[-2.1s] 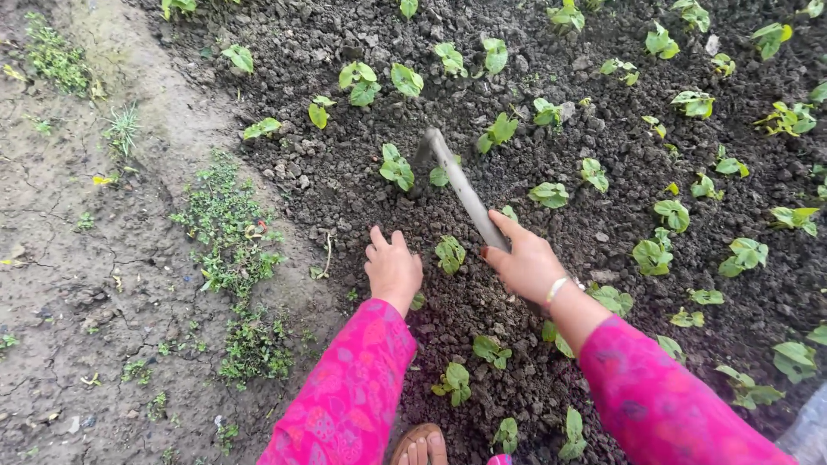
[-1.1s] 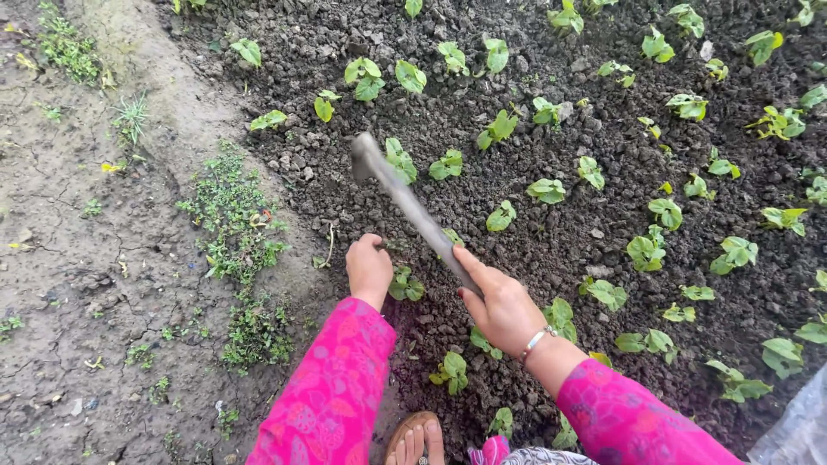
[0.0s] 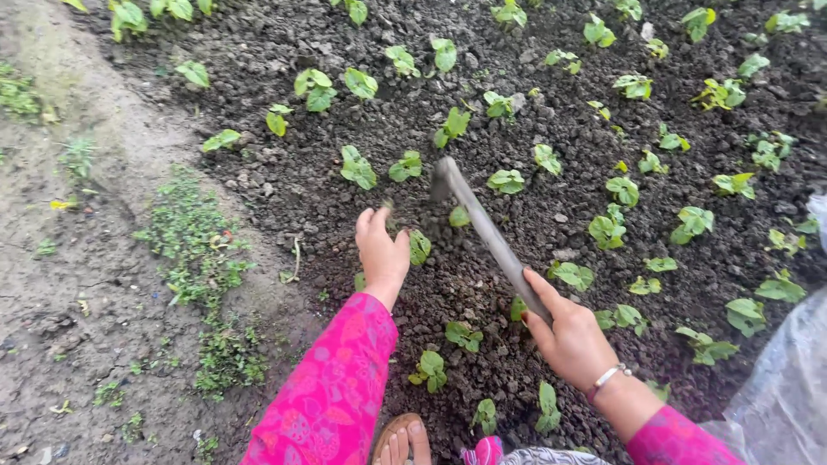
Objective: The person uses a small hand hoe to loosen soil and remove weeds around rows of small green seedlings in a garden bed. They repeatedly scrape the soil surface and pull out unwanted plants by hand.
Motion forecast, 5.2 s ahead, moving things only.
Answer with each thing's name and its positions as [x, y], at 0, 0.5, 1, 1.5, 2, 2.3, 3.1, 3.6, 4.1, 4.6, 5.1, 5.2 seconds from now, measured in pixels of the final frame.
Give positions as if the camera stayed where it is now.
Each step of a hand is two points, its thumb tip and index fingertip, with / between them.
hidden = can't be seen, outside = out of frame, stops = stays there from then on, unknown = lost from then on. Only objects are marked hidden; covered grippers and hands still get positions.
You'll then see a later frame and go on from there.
small hand hoe with wooden handle: [486, 229] [529, 232] [577, 243] [582, 260] [585, 263] [567, 286] [547, 251] [583, 230] [655, 167] [646, 158] [615, 228] [634, 221]
left hand: [402, 233]/[388, 211] [483, 297]/[484, 269] [460, 280]/[463, 277] [491, 252]/[494, 251] [491, 270]/[490, 251] [492, 270]/[493, 251] [486, 269]/[486, 253] [499, 266]/[499, 251] [535, 257]/[538, 242] [568, 277]/[570, 260] [601, 311]/[593, 291] [602, 314]/[593, 296]
right hand: [528, 317]/[529, 270] [566, 331]/[572, 285] [592, 331]/[604, 291] [584, 325]/[599, 293] [590, 356]/[606, 317] [574, 370]/[585, 333] [556, 328]/[569, 292] [582, 308]/[598, 274] [635, 238]/[658, 209] [631, 207]/[647, 183] [639, 279]/[633, 251] [658, 286]/[657, 250]

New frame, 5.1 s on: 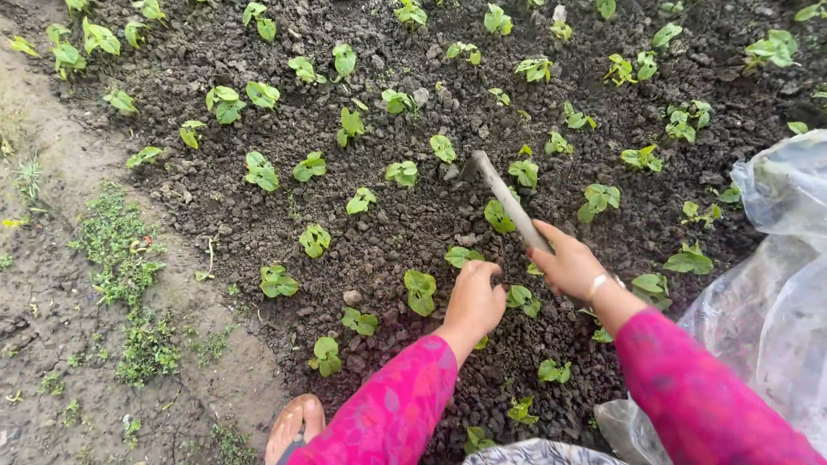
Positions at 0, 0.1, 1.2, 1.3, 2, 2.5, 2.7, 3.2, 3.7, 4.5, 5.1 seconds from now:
small hand hoe with wooden handle: [510, 205] [525, 197] [593, 244] [602, 217] [603, 238] [638, 269] [635, 292] [643, 291] [594, 324] [559, 259] [538, 241]
left hand: [498, 288]/[497, 271] [497, 292]/[496, 275] [535, 313]/[534, 295] [534, 314]/[534, 297] [532, 333]/[532, 316] [529, 334]/[532, 320] [535, 334]/[536, 315] [535, 336]/[536, 319] [529, 342]/[532, 325] [490, 372]/[492, 368] [503, 329]/[500, 328]
right hand: [532, 255]/[534, 228] [549, 260]/[553, 225] [606, 311]/[617, 275] [608, 294]/[624, 258] [602, 301]/[617, 264] [630, 327]/[653, 288] [636, 348]/[652, 306] [633, 357]/[661, 314] [605, 392]/[616, 346] [573, 325]/[578, 281] [563, 315]/[564, 270]

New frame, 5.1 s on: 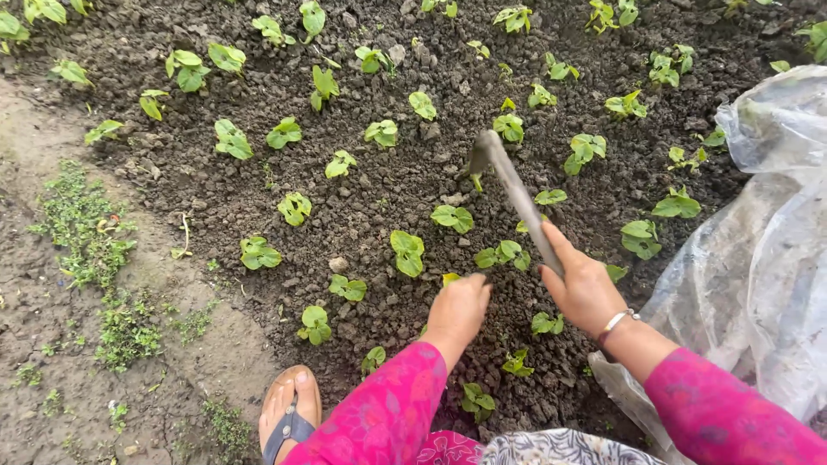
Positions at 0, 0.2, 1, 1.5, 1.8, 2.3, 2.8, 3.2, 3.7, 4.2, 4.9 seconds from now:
small hand hoe with wooden handle: [519, 198] [502, 236] [501, 230] [494, 198] [488, 195] [475, 161] [420, 204] [405, 237] [378, 220] [346, 180] [357, 165]
left hand: [490, 290]/[487, 290] [452, 268]/[454, 255] [433, 298]/[436, 274] [425, 296]/[431, 289] [427, 294]/[432, 294] [386, 247]/[388, 251] [351, 231]/[363, 220] [351, 248]/[362, 241] [331, 249]/[336, 227] [297, 246]/[286, 221] [288, 236]/[291, 226]
right hand: [547, 269]/[547, 224] [539, 296]/[529, 253] [536, 295]/[527, 246] [528, 263]/[521, 219] [510, 250]/[507, 207] [488, 224]/[496, 185] [441, 262]/[441, 225] [435, 303]/[433, 262] [405, 280]/[404, 239] [371, 242]/[370, 201] [375, 223]/[379, 184]

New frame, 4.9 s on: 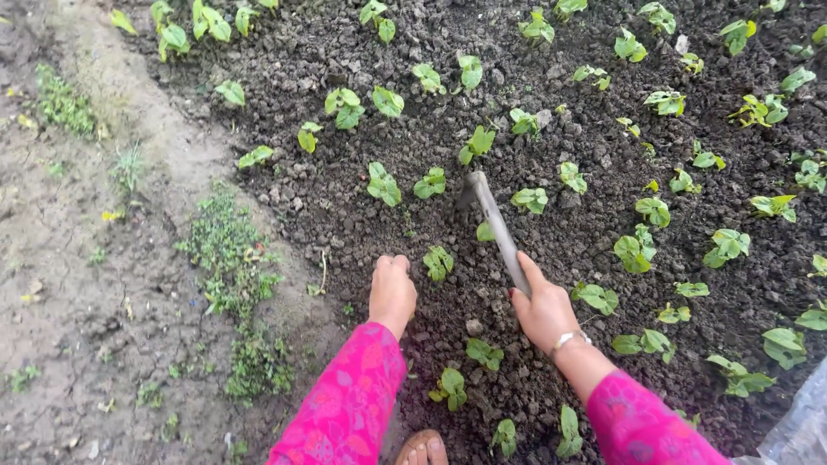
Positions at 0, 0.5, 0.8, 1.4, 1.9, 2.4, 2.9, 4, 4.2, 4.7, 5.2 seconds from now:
small hand hoe with wooden handle: [500, 231] [475, 180] [454, 192] [439, 166] [398, 225] [384, 208] [395, 169] [441, 187] [468, 147] [455, 148] [433, 156]
left hand: [402, 282]/[405, 272] [406, 280]/[396, 261] [432, 280]/[422, 255] [382, 301]/[378, 286] [350, 251]/[325, 219] [330, 250]/[328, 232] [365, 240]/[355, 213] [394, 198]/[401, 191] [402, 199]/[413, 181] [402, 188]/[411, 161] [375, 212]/[368, 186]
right hand: [514, 293]/[519, 253] [492, 247]/[496, 209] [475, 246]/[474, 212] [445, 226]/[457, 193] [426, 279]/[430, 243] [416, 263]/[417, 222] [409, 235]/[421, 195] [432, 236]/[455, 206] [457, 196]/[483, 166] [447, 190]/[466, 165] [433, 199]/[449, 174]

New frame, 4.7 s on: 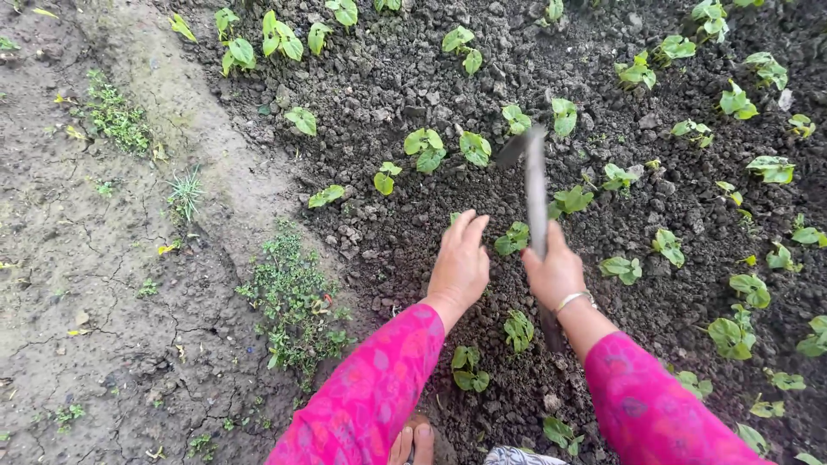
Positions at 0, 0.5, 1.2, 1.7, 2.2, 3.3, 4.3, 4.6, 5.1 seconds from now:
small hand hoe with wooden handle: [536, 204] [513, 212] [473, 195] [439, 192] [408, 197] [425, 253] [513, 222] [535, 224] [494, 206]
left hand: [478, 246]/[488, 215] [435, 258]/[428, 227] [429, 272]/[416, 245] [408, 257]/[412, 246] [379, 256]/[364, 226] [368, 257]/[373, 238] [431, 273]/[433, 251] [436, 255]/[441, 256] [445, 287]/[429, 245]
right hand: [525, 250]/[545, 221] [513, 262]/[527, 231] [484, 259]/[495, 226] [459, 248]/[466, 213] [431, 249]/[438, 213] [464, 307]/[459, 266] [519, 298]/[539, 255] [536, 302]/[559, 260] [507, 269]/[517, 233]

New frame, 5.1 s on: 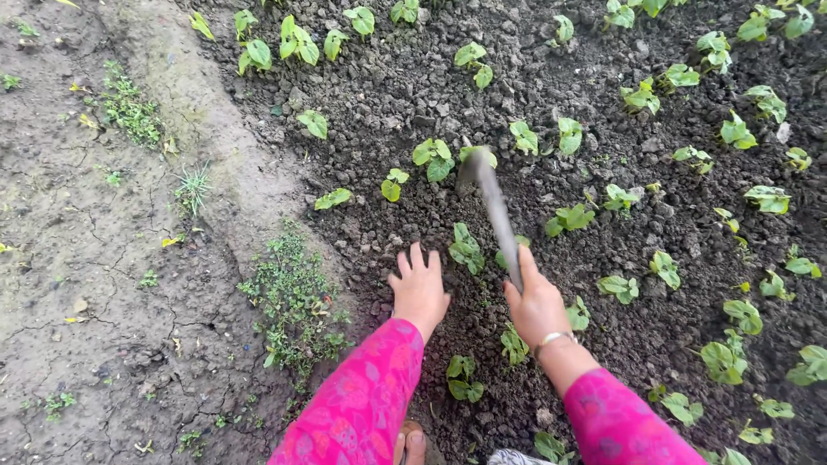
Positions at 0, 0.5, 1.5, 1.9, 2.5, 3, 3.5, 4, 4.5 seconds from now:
small hand hoe with wooden handle: [499, 220] [517, 231] [552, 211] [511, 164] [466, 116] [450, 115] [420, 141] [396, 173] [379, 168]
left hand: [446, 297]/[433, 254] [430, 275]/[433, 275] [472, 253]/[473, 225] [438, 215]/[436, 186] [415, 181]/[398, 150] [409, 188]/[404, 179] [371, 191]/[368, 170] [368, 204]/[358, 189] [365, 205]/[345, 187]
right hand: [509, 283]/[521, 247] [527, 296]/[541, 262] [562, 293]/[576, 249] [520, 241]/[536, 201] [473, 187]/[490, 149] [454, 185]/[473, 154] [428, 202]/[440, 169] [410, 228]/[419, 196] [399, 221]/[407, 193]

